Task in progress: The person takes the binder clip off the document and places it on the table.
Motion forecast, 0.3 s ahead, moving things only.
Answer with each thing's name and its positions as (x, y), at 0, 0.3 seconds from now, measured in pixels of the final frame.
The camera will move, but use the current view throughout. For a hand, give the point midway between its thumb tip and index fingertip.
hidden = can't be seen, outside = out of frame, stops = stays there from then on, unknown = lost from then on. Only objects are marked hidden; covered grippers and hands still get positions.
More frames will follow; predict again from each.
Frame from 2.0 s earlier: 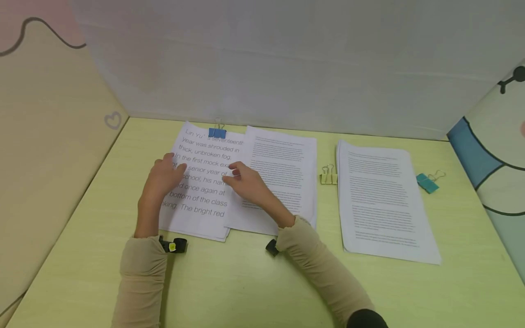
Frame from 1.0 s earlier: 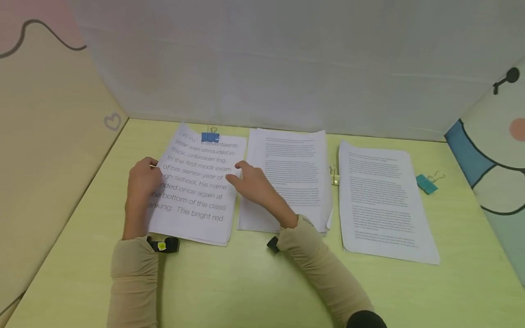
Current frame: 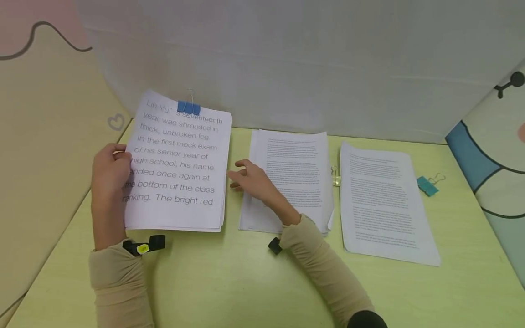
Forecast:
right hand: (229, 168) (219, 159)

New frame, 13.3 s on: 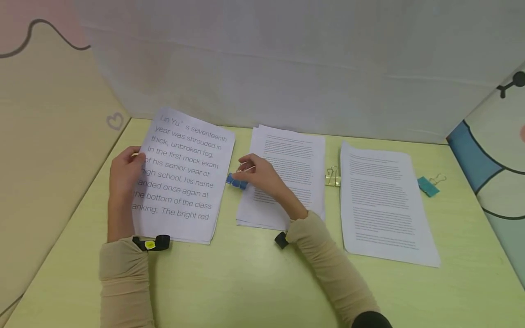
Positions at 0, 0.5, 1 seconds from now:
large-print paper document: (181, 176) (173, 172) (172, 171)
blue binder clip: (237, 181) (226, 184) (222, 184)
left hand: (143, 150) (131, 150) (129, 149)
right hand: (234, 169) (220, 170) (220, 172)

